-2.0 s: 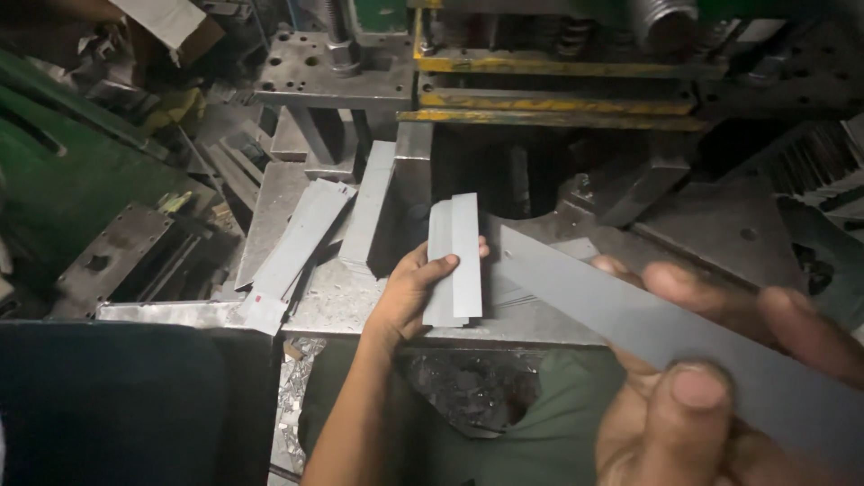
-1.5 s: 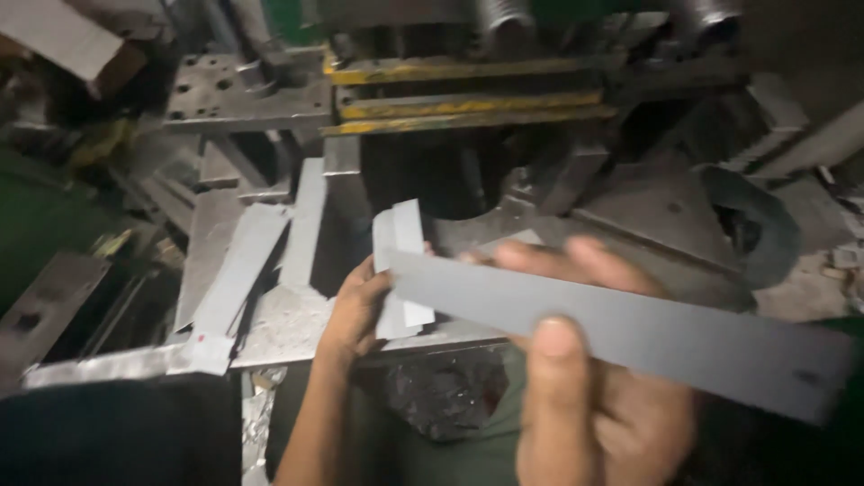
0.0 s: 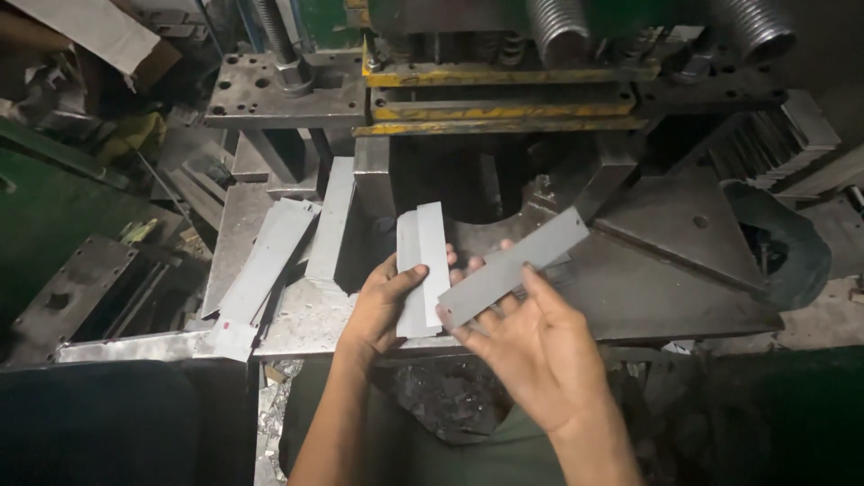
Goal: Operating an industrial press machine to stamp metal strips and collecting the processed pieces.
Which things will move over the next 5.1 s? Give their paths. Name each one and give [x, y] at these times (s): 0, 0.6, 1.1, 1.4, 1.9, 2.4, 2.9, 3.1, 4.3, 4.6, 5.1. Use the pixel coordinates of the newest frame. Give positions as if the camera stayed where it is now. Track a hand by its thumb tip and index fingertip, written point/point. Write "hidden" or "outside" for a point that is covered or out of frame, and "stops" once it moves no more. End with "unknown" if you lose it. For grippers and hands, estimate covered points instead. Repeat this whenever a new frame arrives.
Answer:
gray metal strip: [514, 267] [559, 246] [607, 250] [654, 283] [652, 352] [641, 267] [582, 254] [594, 253] [610, 228] [557, 258] [513, 274]
right hand: [529, 273]/[504, 246] [482, 324]/[531, 224] [485, 344]/[550, 227] [496, 353]/[580, 231] [498, 352]/[577, 240] [498, 333]/[538, 227] [509, 324]/[520, 229] [511, 324]/[535, 218] [537, 289]/[532, 293] [519, 279]/[530, 290] [513, 295]/[510, 308]

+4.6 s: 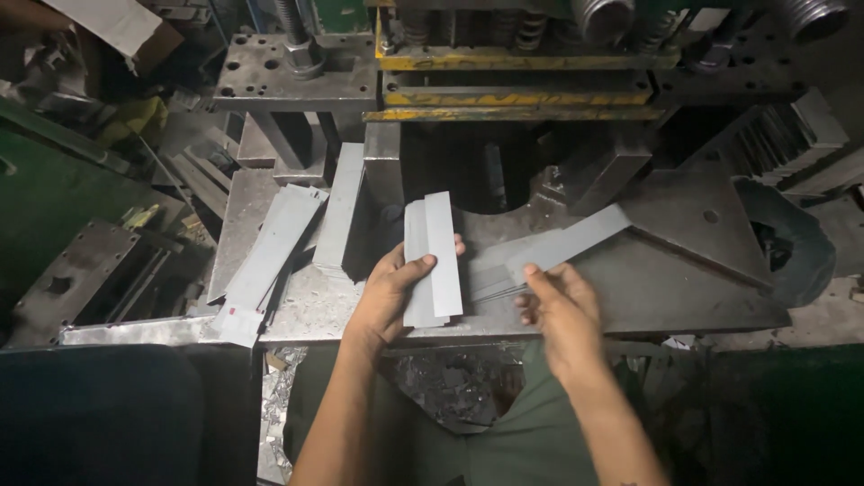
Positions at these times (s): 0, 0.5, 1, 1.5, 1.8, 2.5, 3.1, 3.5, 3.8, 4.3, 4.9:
gray metal strip: [568, 244] [522, 260] hidden hidden hidden hidden hidden hidden hidden hidden hidden
gray metal strip: [443, 254] [444, 251] [453, 256] [520, 144] [519, 93] [524, 171] [527, 233] [525, 266] hidden hidden hidden
gray metal strip: hidden hidden hidden hidden hidden hidden hidden hidden [456, 262] [525, 103] [523, 94]
right hand: [529, 265]/[540, 277] [522, 281]/[518, 295] [462, 255]/[469, 253] [526, 157]/[539, 157] [525, 103]/[522, 103] [537, 106]/[549, 107] [533, 244]/[537, 246] [530, 272]/[534, 279] [479, 249]/[483, 250] [546, 121]/[565, 117] [538, 99]/[539, 106]

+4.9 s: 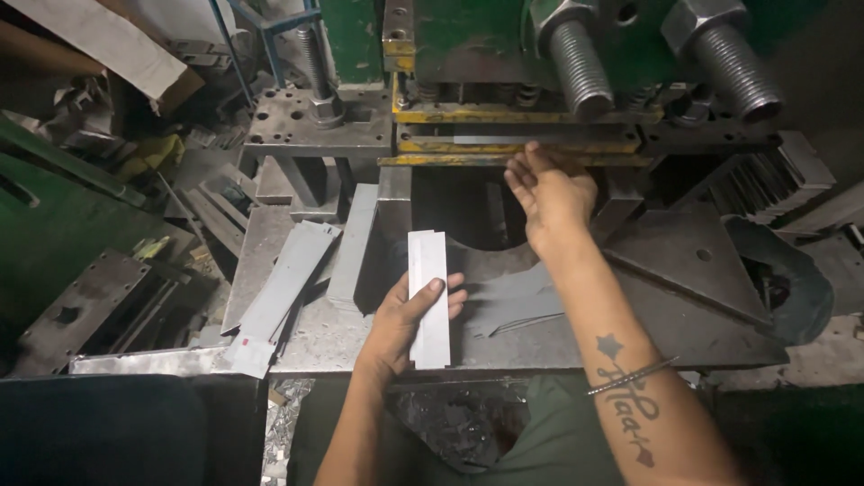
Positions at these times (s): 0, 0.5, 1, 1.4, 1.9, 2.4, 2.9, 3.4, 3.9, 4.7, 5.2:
stack of blank metal strips: [429, 300] [428, 300] [422, 298] [425, 300] [423, 300] [420, 305] [417, 307] [418, 305] [419, 304] [416, 305] [412, 306]
gray metal strip: [520, 139] [517, 142] [530, 268] [522, 299] hidden hidden hidden hidden hidden hidden hidden
gray metal strip: hidden hidden hidden hidden [460, 291] [477, 283] [503, 221] [501, 146] [515, 141] [521, 219] [525, 268]
left hand: [439, 281]/[437, 268] [439, 281]/[438, 270] [433, 275]/[437, 273] [425, 278]/[440, 266] [434, 283]/[433, 277] [434, 285]/[433, 273] [424, 275]/[428, 268] [423, 275]/[428, 269] [421, 274]/[428, 269] stops
right hand: [533, 144]/[534, 150] [539, 153]/[539, 149] [541, 276]/[543, 277] [504, 300]/[504, 311] [469, 294]/[471, 294] [486, 288]/[493, 290] [510, 234]/[522, 237] [505, 149]/[505, 152] [521, 144]/[526, 154] [525, 143]/[532, 152] [535, 277]/[538, 280]

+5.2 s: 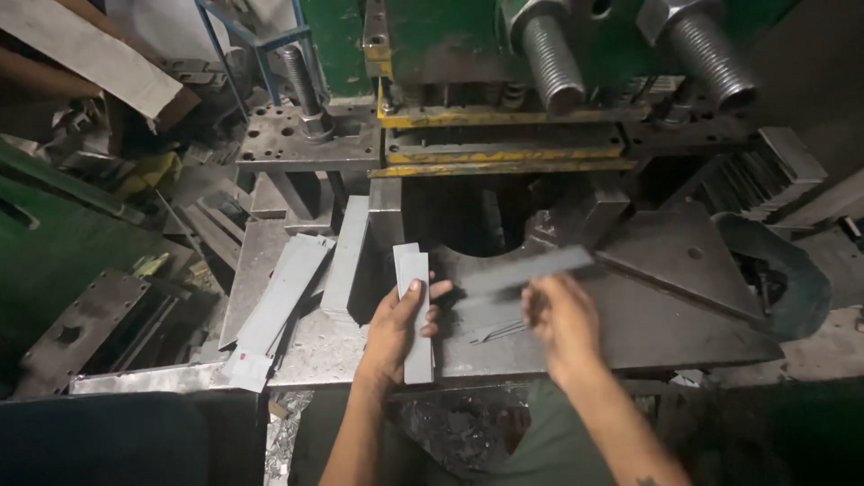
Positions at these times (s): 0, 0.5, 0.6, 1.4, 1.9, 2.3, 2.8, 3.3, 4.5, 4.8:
gray metal strip: [524, 273] [505, 289] [505, 289] hidden hidden hidden hidden hidden hidden hidden
gray metal strip: hidden hidden hidden [450, 315] [514, 156] [503, 149] [511, 150] hidden hidden hidden
gray metal strip: hidden hidden hidden hidden [444, 311] [445, 311] [441, 311] [440, 312] [449, 310] [512, 169]
left hand: [416, 281]/[430, 276] [422, 302]/[438, 284] [429, 301]/[439, 279] [450, 301]/[435, 288] [438, 288]/[431, 283] [438, 289]/[430, 283] [435, 290]/[428, 284] [434, 289]/[428, 283] [433, 290]/[428, 284] [419, 279]/[428, 279]
right hand: [534, 281]/[538, 284] [490, 313]/[486, 316] [465, 319]/[462, 310] [459, 312]/[462, 307] [523, 168]/[533, 168] [508, 151]/[517, 156] [518, 149]/[530, 157] [529, 164]/[542, 159] [454, 306]/[457, 305] [513, 181]/[525, 189]

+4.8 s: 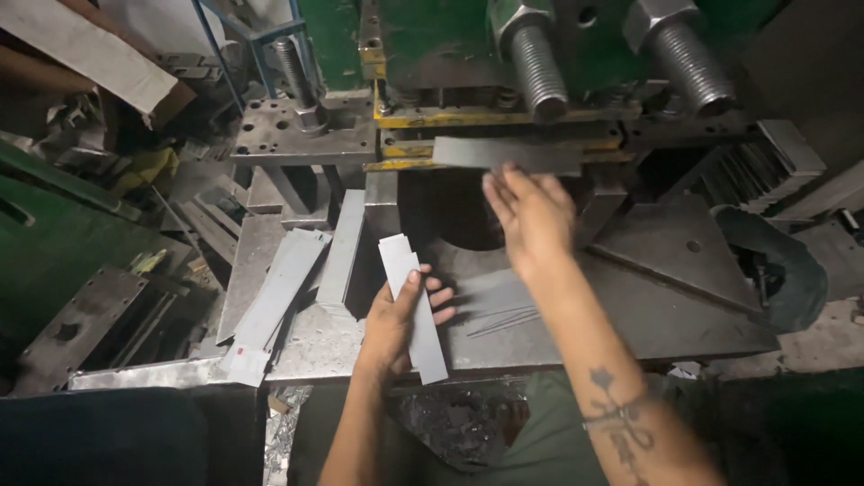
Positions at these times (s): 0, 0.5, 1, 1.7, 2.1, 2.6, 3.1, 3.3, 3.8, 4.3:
stack of blank metal strips: [413, 308] [412, 308] [411, 308] [406, 308] [413, 311] [405, 290] [408, 298] stops
gray metal strip: [508, 155] [499, 142] [503, 142] [512, 210] [509, 289] hidden hidden hidden hidden hidden
gray metal strip: hidden hidden hidden hidden hidden [432, 316] [500, 147] [498, 140] stops
left hand: [415, 269]/[425, 269] [414, 270]/[425, 268] [413, 270]/[423, 268] [403, 266]/[420, 268] [409, 277]/[431, 263] [439, 277]/[436, 276] [407, 264]/[426, 262] stops
right hand: [509, 167]/[522, 175] [506, 142]/[511, 155] [516, 143]/[526, 151] [525, 216]/[528, 220] [518, 299]/[518, 307] [437, 321]/[444, 318] [504, 152]/[509, 153] [500, 150]/[500, 149] [499, 140]/[505, 151] [498, 141]/[507, 152]

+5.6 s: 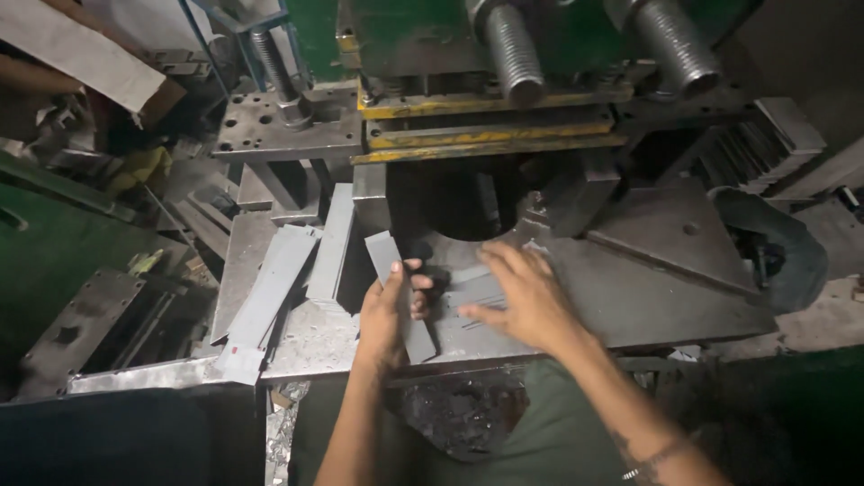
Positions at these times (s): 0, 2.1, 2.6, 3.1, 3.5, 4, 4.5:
stack of blank metal strips: [401, 297] hidden hidden [436, 216] [461, 240] [470, 260] [469, 258]
gray metal strip: hidden hidden hidden [465, 203] [500, 229] [557, 88] [561, 77]
right hand: [466, 309]/[480, 256] [724, 478]/outside [590, 273]/[639, 228] [472, 199]/[482, 184] [507, 224]/[504, 217] [578, 108]/[575, 106] [570, 83]/[565, 93]

